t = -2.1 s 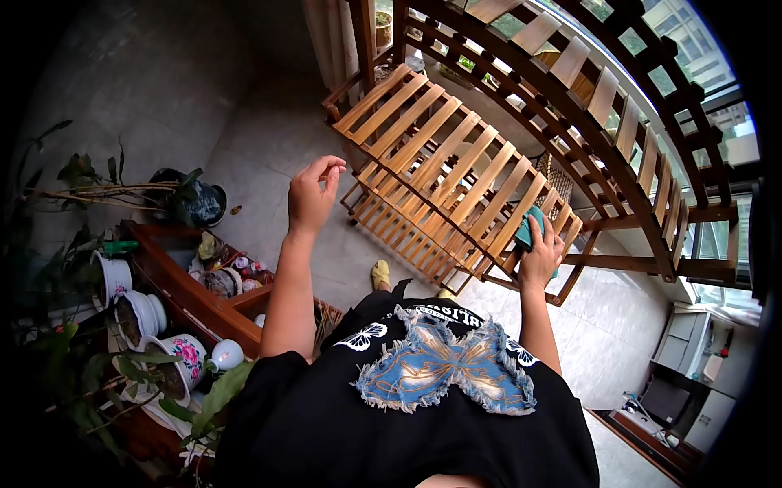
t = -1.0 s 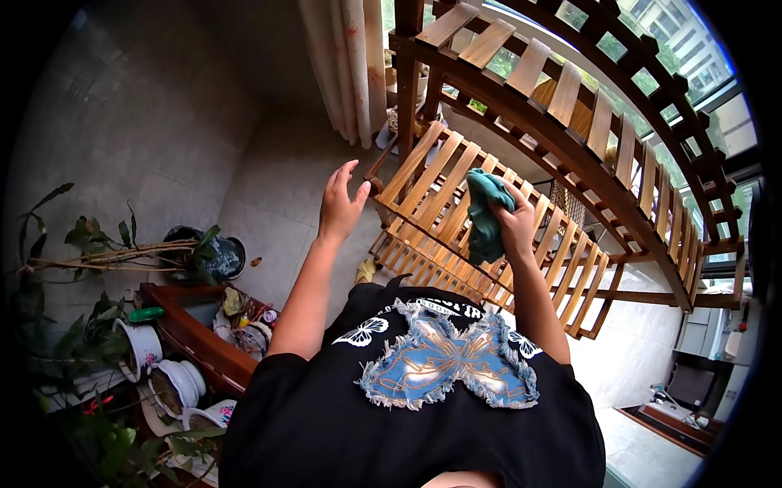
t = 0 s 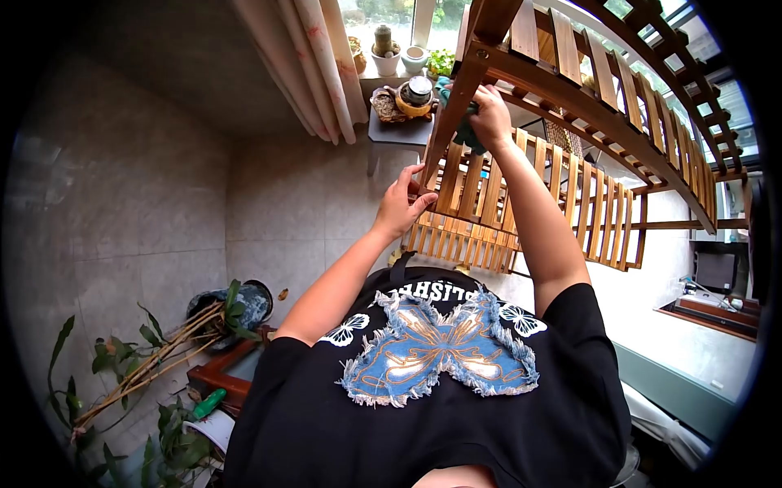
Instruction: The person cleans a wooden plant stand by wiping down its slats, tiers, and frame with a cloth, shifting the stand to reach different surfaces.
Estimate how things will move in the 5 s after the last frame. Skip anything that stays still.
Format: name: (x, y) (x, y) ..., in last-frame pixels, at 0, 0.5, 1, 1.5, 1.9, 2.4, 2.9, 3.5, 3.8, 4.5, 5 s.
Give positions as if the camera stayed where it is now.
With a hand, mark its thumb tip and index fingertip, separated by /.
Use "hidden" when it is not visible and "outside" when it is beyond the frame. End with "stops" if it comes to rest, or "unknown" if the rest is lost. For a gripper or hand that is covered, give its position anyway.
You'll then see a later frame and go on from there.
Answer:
teal cleaning cloth: (466, 120) (477, 179) (506, 171) (456, 176) (512, 172) (480, 252) (498, 218) (545, 150) (541, 253) (594, 253) (569, 259)
left hand: (436, 197)/(422, 167) (437, 196)/(423, 167) (428, 183)/(421, 163) (428, 173)/(425, 149) (429, 172)/(427, 150) (430, 178)/(428, 152) (431, 177)/(429, 150) (421, 175)/(420, 150) (414, 173)/(412, 150) (411, 170)/(408, 148) (408, 169)/(403, 148)
right hand: (472, 113)/(454, 90) (475, 169)/(469, 144) (501, 151)/(494, 128) (465, 187)/(457, 172) (515, 158)/(512, 134) (485, 258)/(475, 230) (501, 233)/(502, 207) (550, 164)/(540, 143) (550, 257)/(538, 237) (595, 235)/(587, 219) (579, 244)/(573, 227)

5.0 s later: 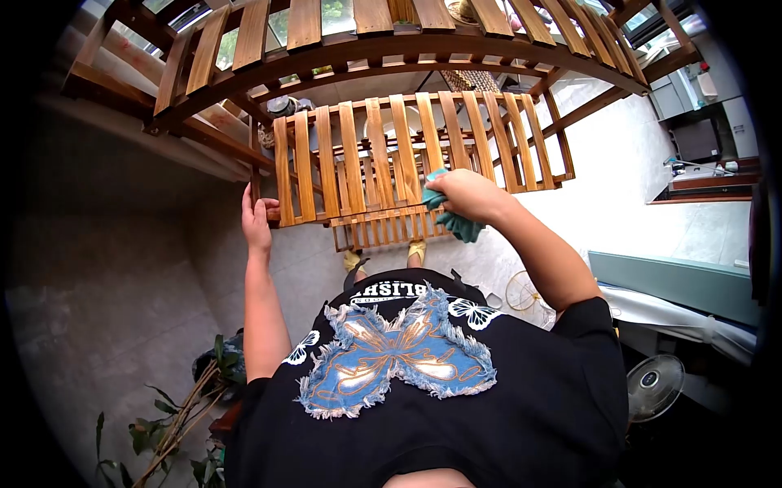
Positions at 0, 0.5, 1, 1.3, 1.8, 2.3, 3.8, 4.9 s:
teal cleaning cloth: (447, 210) (455, 150) (470, 115) (500, 210) (513, 112) (522, 141) (475, 209) (304, 233)
right hand: (452, 189)/(437, 174) (455, 152)/(458, 154) (476, 113)/(464, 98) (511, 207)/(485, 194) (516, 116)/(506, 94) (524, 174)/(514, 146) (461, 216)/(477, 187) (299, 269)/(286, 241)

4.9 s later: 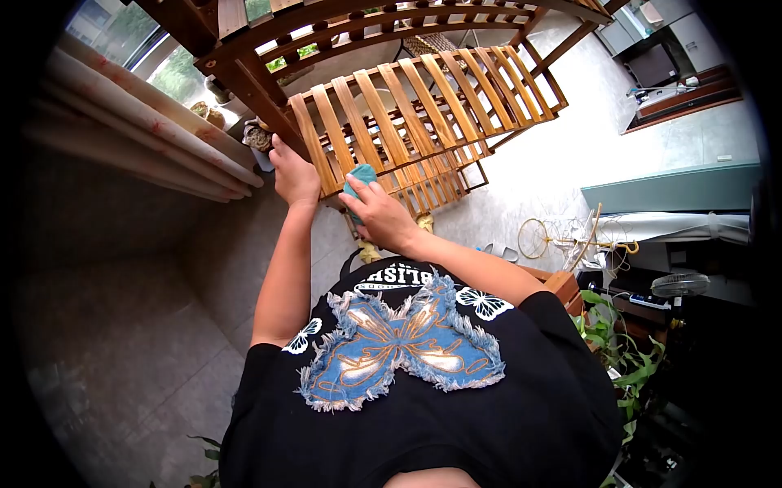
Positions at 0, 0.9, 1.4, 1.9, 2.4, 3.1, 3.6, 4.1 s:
teal cleaning cloth: (358, 187) (336, 161) (442, 142) (527, 109) (542, 81) (474, 90) (381, 108) (309, 135)
left hand: (292, 156)/(277, 137) (294, 158)/(273, 136) (288, 162)/(268, 143) (280, 166)/(264, 147) (285, 163)/(263, 147) (294, 156)/(272, 142) (291, 145)/(274, 135) (292, 155)/(277, 137)
right hand: (358, 227)/(341, 199) (349, 188)/(324, 176) (466, 149)/(449, 140) (547, 123)/(532, 108) (551, 92)/(550, 71) (476, 104)/(476, 81) (386, 125)/(382, 97) (327, 135)/(311, 130)

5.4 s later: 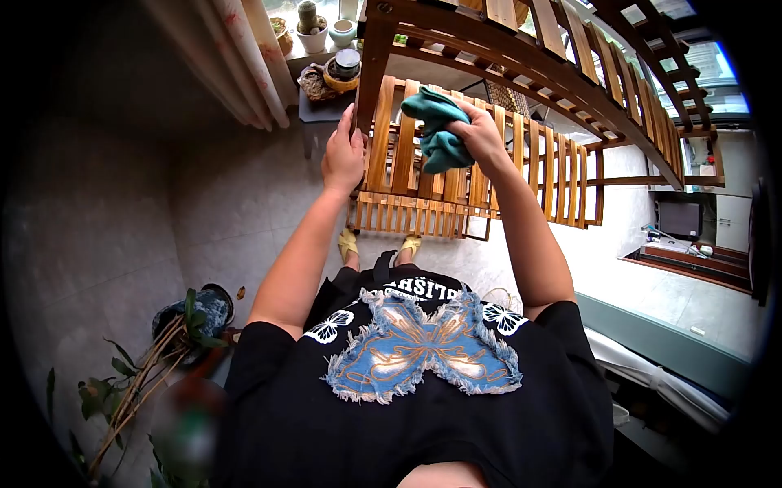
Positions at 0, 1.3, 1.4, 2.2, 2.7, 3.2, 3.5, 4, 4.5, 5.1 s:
teal cleaning cloth: (437, 127) (381, 115) (375, 97) (329, 148) (341, 149) (306, 141) (342, 173) (373, 109) (382, 196) (407, 76)
left hand: (355, 133)/(351, 107) (330, 138)/(324, 122) (327, 140)/(320, 123) (320, 131)/(318, 122) (320, 124)/(326, 117) (311, 158)/(331, 163) (311, 169)/(330, 165) (342, 119)/(329, 103) (344, 118)/(338, 104) (351, 118)/(347, 102)
right hand: (445, 130)/(433, 102) (391, 109)/(367, 86) (394, 105)/(380, 70) (347, 151)/(318, 127) (353, 150)/(332, 130) (331, 157)/(303, 133) (354, 175)/(331, 149) (374, 137)/(367, 100) (396, 206)/(368, 178) (409, 97)/(400, 71)

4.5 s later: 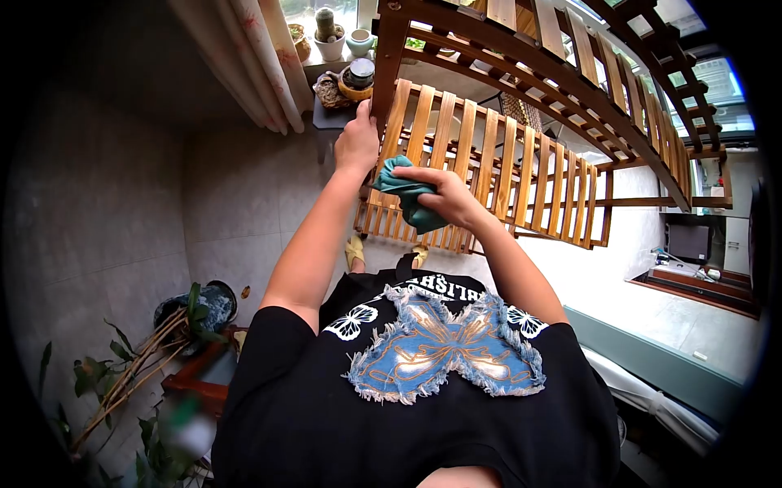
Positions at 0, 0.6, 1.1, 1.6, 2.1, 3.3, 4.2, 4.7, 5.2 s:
teal cleaning cloth: (408, 193) (435, 82) (417, 141) (464, 158) (443, 127) (479, 100) (470, 197) (515, 127) (500, 113)
right hand: (420, 204)/(396, 174) (436, 102)/(429, 78) (413, 169)/(405, 159) (468, 150)/(458, 126) (445, 147)/(439, 116) (476, 114)/(476, 109) (475, 226)/(461, 212) (522, 129)/(517, 105) (499, 126)/(493, 117)

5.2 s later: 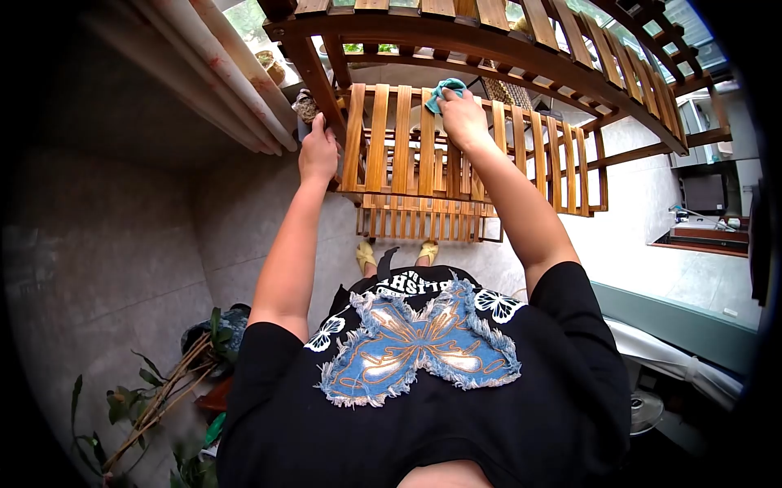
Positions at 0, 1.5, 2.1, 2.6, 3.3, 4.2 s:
teal cleaning cloth: (445, 95) (472, 94) (474, 162) (473, 202) (493, 111) (522, 124)
left hand: (328, 130)/(324, 117) (331, 128)/(326, 115) (329, 129)/(324, 115) (327, 127)/(325, 119) (421, 173)/(419, 141) unknown
right hand: (446, 109)/(440, 101) (479, 105)/(471, 85) (480, 174)/(469, 163) (478, 227)/(471, 208) (494, 120)/(490, 99) (528, 120)/(525, 100)

